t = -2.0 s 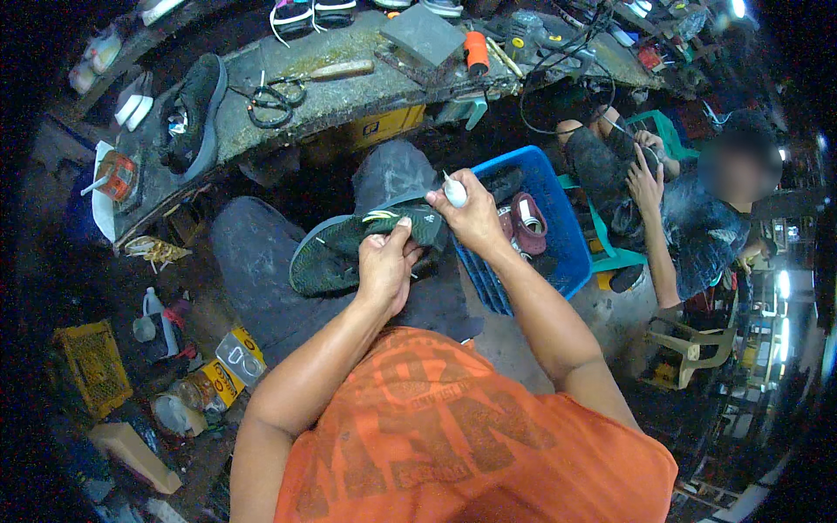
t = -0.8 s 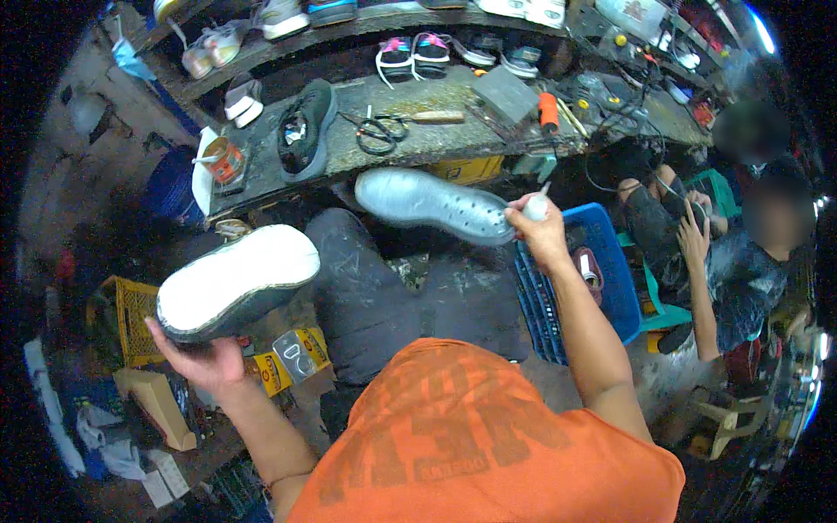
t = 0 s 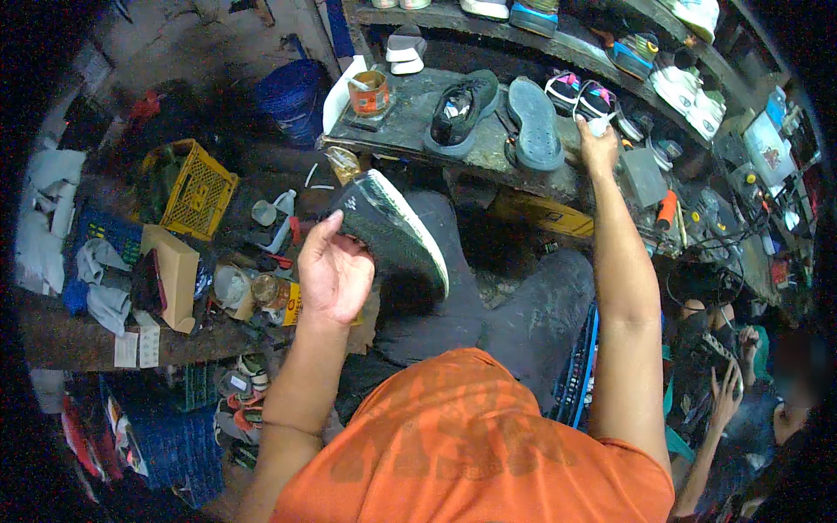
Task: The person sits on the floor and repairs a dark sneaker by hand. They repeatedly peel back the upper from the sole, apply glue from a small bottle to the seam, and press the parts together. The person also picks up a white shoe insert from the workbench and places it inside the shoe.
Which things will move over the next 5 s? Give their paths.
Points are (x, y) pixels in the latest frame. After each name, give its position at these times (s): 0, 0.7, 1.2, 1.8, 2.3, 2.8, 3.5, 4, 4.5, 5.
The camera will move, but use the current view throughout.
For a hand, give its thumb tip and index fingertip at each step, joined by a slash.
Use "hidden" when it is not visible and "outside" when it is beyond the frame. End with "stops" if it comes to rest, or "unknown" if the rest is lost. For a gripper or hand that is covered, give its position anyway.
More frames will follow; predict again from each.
dark green sneaker upper with white underside: (390, 238) (423, 270) (449, 259) (482, 256) (550, 183) (550, 192) (566, 134) (550, 115) (532, 120) (481, 54)
loose gray rubber sole: (534, 123) (534, 123) (534, 123) (534, 123) (534, 123) (534, 123) (534, 123) (534, 123) (496, 89) (463, 64)
small white glue bottle: (598, 126) (578, 139) stops
dark green sneaker with gray sole: (460, 112) (460, 112) (460, 112) (460, 112) (460, 112) (460, 112) (460, 112) (457, 108) (437, 125) (441, 133)
left hand: (331, 212)/(348, 193) (340, 214)/(374, 205) (349, 196)/(405, 203) (431, 320)/(447, 271) (497, 298)/(482, 262) (543, 290)/(542, 241) (445, 253)/(444, 254) (453, 139)/(428, 113) (440, 172)/(390, 145) (450, 181)/(402, 159)
right hand: (574, 118)/(592, 123) (548, 221)/(530, 215) (488, 317)/(515, 247) (546, 281)/(528, 283) (571, 249)/(564, 206) (516, 270)/(570, 222) (553, 181)/(604, 166) (545, 144)/(586, 138) (523, 156)/(565, 133) (464, 58)/(492, 55)

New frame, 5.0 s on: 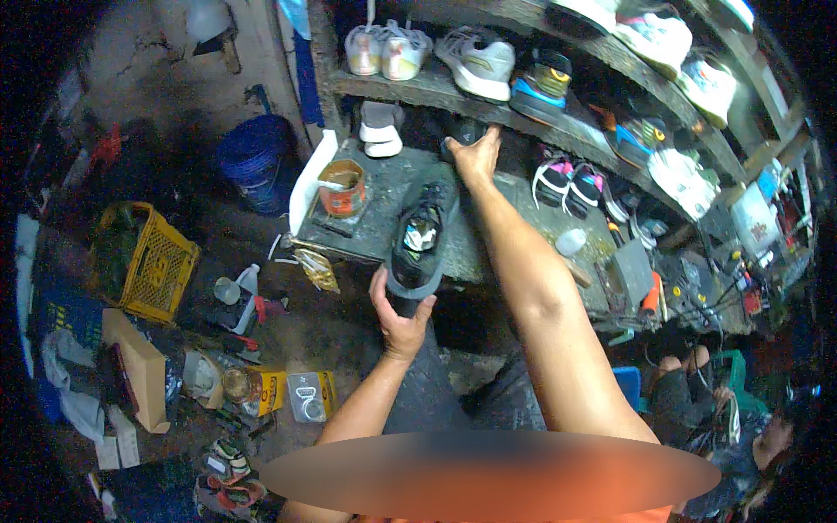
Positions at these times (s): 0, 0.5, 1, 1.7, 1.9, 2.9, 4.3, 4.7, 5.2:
dark green sneaker upper with white underside: (467, 131) (495, 141) (511, 172) stops
loose gray rubber sole: (449, 148) (432, 146) (432, 146) (432, 146) (432, 146) hidden (435, 154) (386, 225) (288, 396)
dark green sneaker with gray sole: (422, 235) (419, 238) (457, 225) (480, 207) stops
stack of white insoles: (381, 129) (381, 129) (381, 129) (387, 122) (382, 119) (431, 125) (417, 127) (438, 138) (294, 314)
left hand: (435, 296)/(382, 270) (434, 300)/(379, 272) (398, 232)/(403, 223) (409, 142)/(369, 111) (393, 126)/(356, 120) (418, 119)/(410, 117) (422, 122)/(405, 123) (426, 144)/(401, 133) (197, 419)/(181, 362)
right hand: (448, 137)/(478, 132) (472, 147)/(518, 142) (456, 285)/(471, 228) (465, 254)/(495, 223) (466, 253)/(494, 223) (467, 254)/(497, 222) (469, 251)/(495, 223) (465, 242)/(493, 218) (468, 241)/(495, 215)

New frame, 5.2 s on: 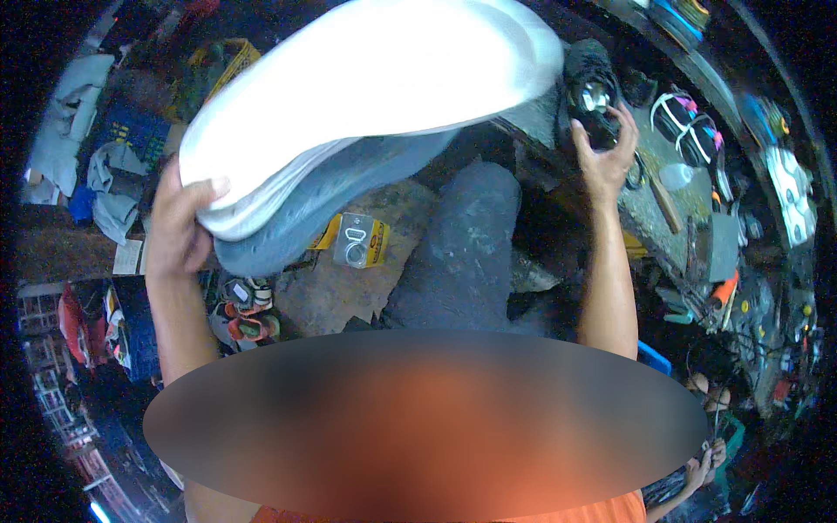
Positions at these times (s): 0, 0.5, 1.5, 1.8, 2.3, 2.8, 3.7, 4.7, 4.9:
loose gray rubber sole: (327, 196) (395, 176) (416, 178) (416, 178) hidden hidden hidden hidden hidden
dark green sneaker with gray sole: (591, 94) (594, 97) (595, 100) (594, 104) (545, 287) (555, 304) (543, 309) (586, 333) (591, 343)
stack of white insoles: (366, 98) (369, 154) (389, 184) stops
left hand: (215, 185)/(226, 133) (373, 177)/(370, 191) (422, 184)/(433, 195) (442, 193)/(448, 193) (555, 197)/(558, 188) (569, 234)/(562, 214) (564, 268)/(570, 213) (600, 283)/(605, 255) (605, 323)/(608, 269)
right hand: (574, 123)/(610, 108) (594, 135)/(626, 121) (590, 140)/(630, 123) (591, 139)/(619, 121) (509, 385)/(537, 355) (520, 404)/(547, 354) (594, 255)/(591, 242) (593, 303)/(635, 289) (609, 313)/(632, 303)

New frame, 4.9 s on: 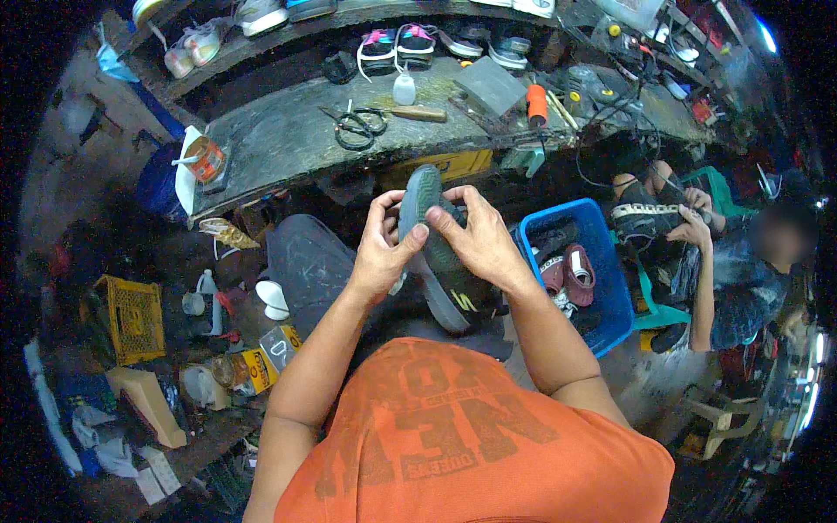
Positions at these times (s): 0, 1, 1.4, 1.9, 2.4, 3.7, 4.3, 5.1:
dark green sneaker with gray sole: (445, 251) (437, 278) (445, 275) (433, 264) (449, 262) (452, 274) (425, 269) (400, 272)
left hand: (427, 228)/(404, 196) (401, 215)/(416, 225) (412, 206)/(418, 213) (396, 206)/(384, 186) (457, 206)/(420, 186) (458, 227)/(440, 235) (430, 247)/(398, 179) (391, 242)/(346, 206)
right hand: (424, 220)/(449, 195) (434, 234)/(448, 237) (439, 241)/(451, 241) (419, 251)/(442, 235) (469, 192)/(450, 180) (484, 209)/(477, 205) (434, 226)/(427, 218) (404, 234)/(404, 227)

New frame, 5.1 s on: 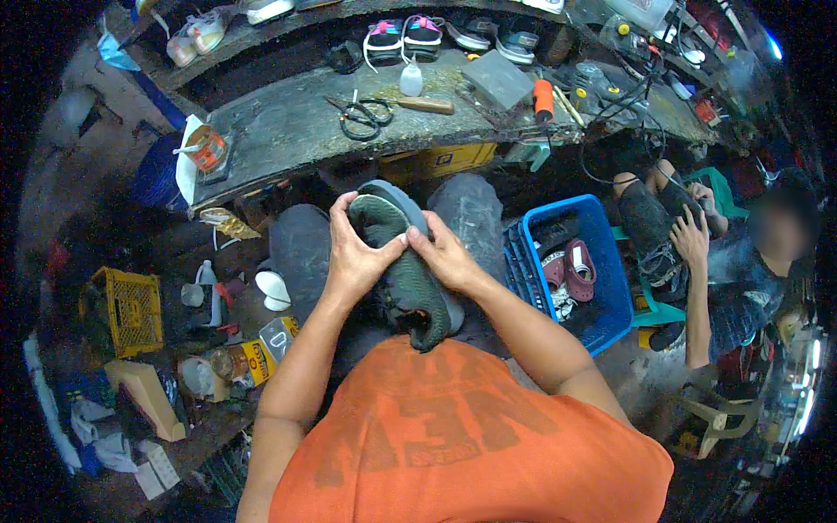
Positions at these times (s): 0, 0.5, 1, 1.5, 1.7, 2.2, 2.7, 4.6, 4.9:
dark green sneaker with gray sole: (404, 264) (400, 281) (391, 284) (441, 256) (475, 266) (481, 271) (477, 269) (477, 278) (478, 280)
left hand: (396, 234)/(351, 197) (380, 269)/(384, 248) (373, 306)/(370, 292) (425, 200)/(433, 189) (462, 186)/(485, 195) (476, 230)/(474, 217) (456, 234)/(461, 230) (462, 276)/(462, 233) (455, 274)/(464, 241)
right hand: (409, 226)/(408, 219) (401, 234)/(397, 239) (388, 226)/(390, 226) (485, 202)/(474, 187) (475, 236)/(498, 175) (477, 256)/(494, 227) (503, 286)/(508, 266) (488, 292)/(487, 273) (499, 296)/(496, 279)

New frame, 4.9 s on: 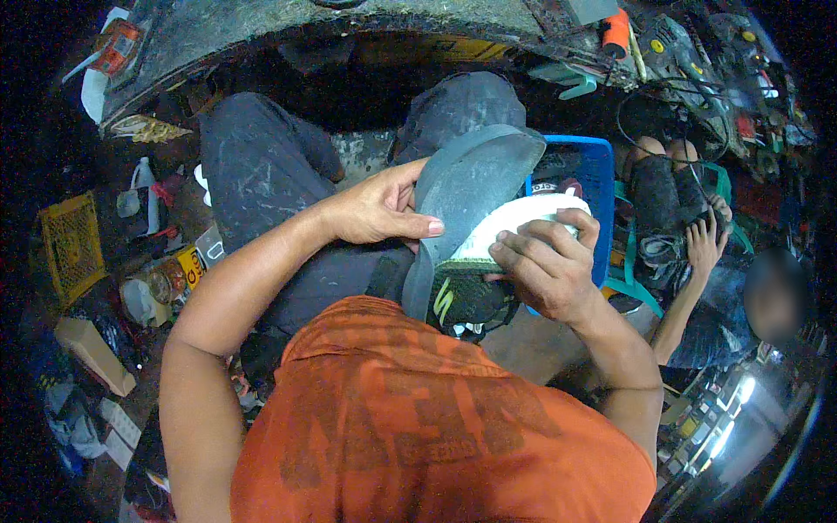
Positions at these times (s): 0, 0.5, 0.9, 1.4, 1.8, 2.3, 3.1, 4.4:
dark green sneaker with gray sole: (471, 242) (457, 207) (452, 222) (481, 208) (478, 193) (495, 199) stops
left hand: (442, 227)/(461, 175) (440, 196)/(442, 132) (378, 173)/(362, 115) (494, 190)/(458, 131) (492, 181)/(446, 112) (503, 194)/(501, 146) (471, 229)/(458, 220) (473, 180)/(428, 171)
right hand: (495, 272)/(497, 251) (569, 262)/(600, 179) (475, 268)/(490, 193) (521, 200)/(527, 162) (520, 163)/(530, 152) (519, 156)/(514, 145) (520, 157)/(507, 163) (565, 124)/(536, 115)

